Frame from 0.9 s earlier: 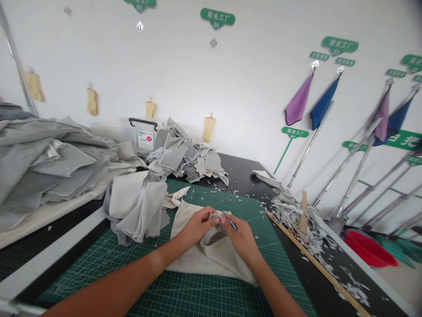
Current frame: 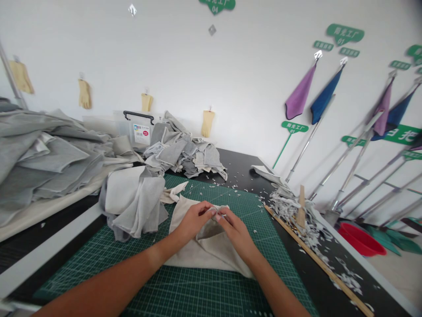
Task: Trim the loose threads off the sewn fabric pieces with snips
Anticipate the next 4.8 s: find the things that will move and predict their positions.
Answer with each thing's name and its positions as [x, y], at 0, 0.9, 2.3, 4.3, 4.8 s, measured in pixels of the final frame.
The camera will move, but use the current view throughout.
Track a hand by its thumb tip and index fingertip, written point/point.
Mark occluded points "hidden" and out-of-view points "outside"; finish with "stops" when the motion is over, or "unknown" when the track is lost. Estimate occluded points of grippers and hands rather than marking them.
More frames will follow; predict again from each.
cream fabric piece: [210, 243] [210, 240] [209, 240] [223, 239] [223, 238]
left hand: [216, 210]/[216, 213] [216, 212]/[213, 218] [217, 213]/[217, 218] [186, 200]/[187, 198] [189, 195]/[186, 202]
right hand: [220, 216]/[218, 220] [222, 215]/[220, 222] [225, 211]/[222, 223] [262, 211]/[263, 217] [262, 211]/[262, 214]

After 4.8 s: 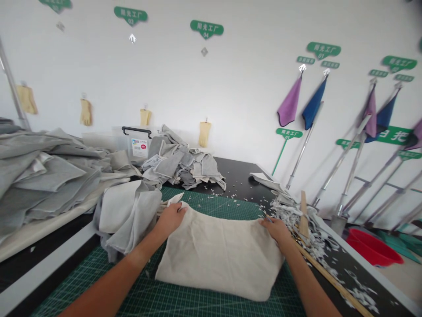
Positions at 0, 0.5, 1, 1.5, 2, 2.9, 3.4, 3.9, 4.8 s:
cream fabric piece: [221, 254] [224, 248] [224, 226] [238, 164] [236, 175] hidden [8, 190] stops
blue-handled thread snips: hidden hidden hidden [330, 155] [333, 139] [263, 190] [262, 196] [262, 202] [245, 211]
left hand: [186, 208]/[182, 216] [192, 204]/[188, 210] [190, 183]/[190, 189] [168, 126]/[171, 127] [162, 114]/[167, 115] [160, 144]/[166, 152] unknown

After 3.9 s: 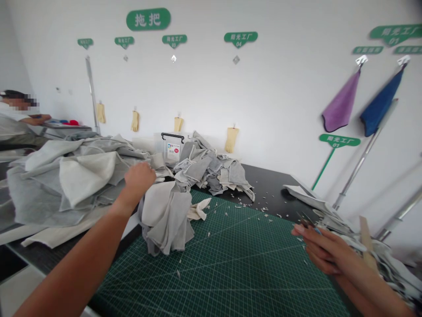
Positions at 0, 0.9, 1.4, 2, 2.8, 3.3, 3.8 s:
blue-handled thread snips: [311, 225] [287, 233] [286, 263] [285, 258] [283, 252] [271, 262] [308, 252]
light grey fabric piece: [177, 218] [182, 216] [256, 271] [255, 279] [274, 288] [271, 292] [257, 261]
left hand: [156, 169]/[153, 174] [189, 197]/[185, 194] [257, 246]/[261, 243] [249, 243]/[251, 237] [252, 253]/[256, 245] [254, 254]/[251, 243] [223, 229]/[222, 219]
right hand: [298, 226]/[294, 237] [283, 235]/[281, 247] [275, 239]/[284, 264] [270, 246]/[287, 269] [272, 246]/[274, 251] [261, 252]/[261, 260] [298, 247]/[299, 252]

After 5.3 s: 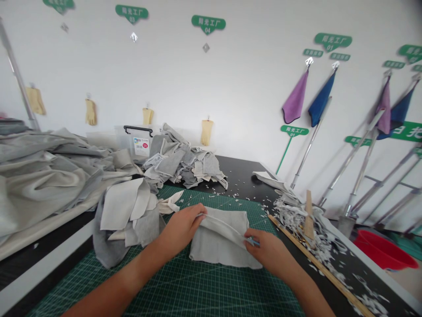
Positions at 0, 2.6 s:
blue-handled thread snips: [253, 241] [266, 219]
light grey fabric piece: [223, 238] [227, 258]
right hand: [248, 242]/[245, 241] [262, 218]/[262, 228]

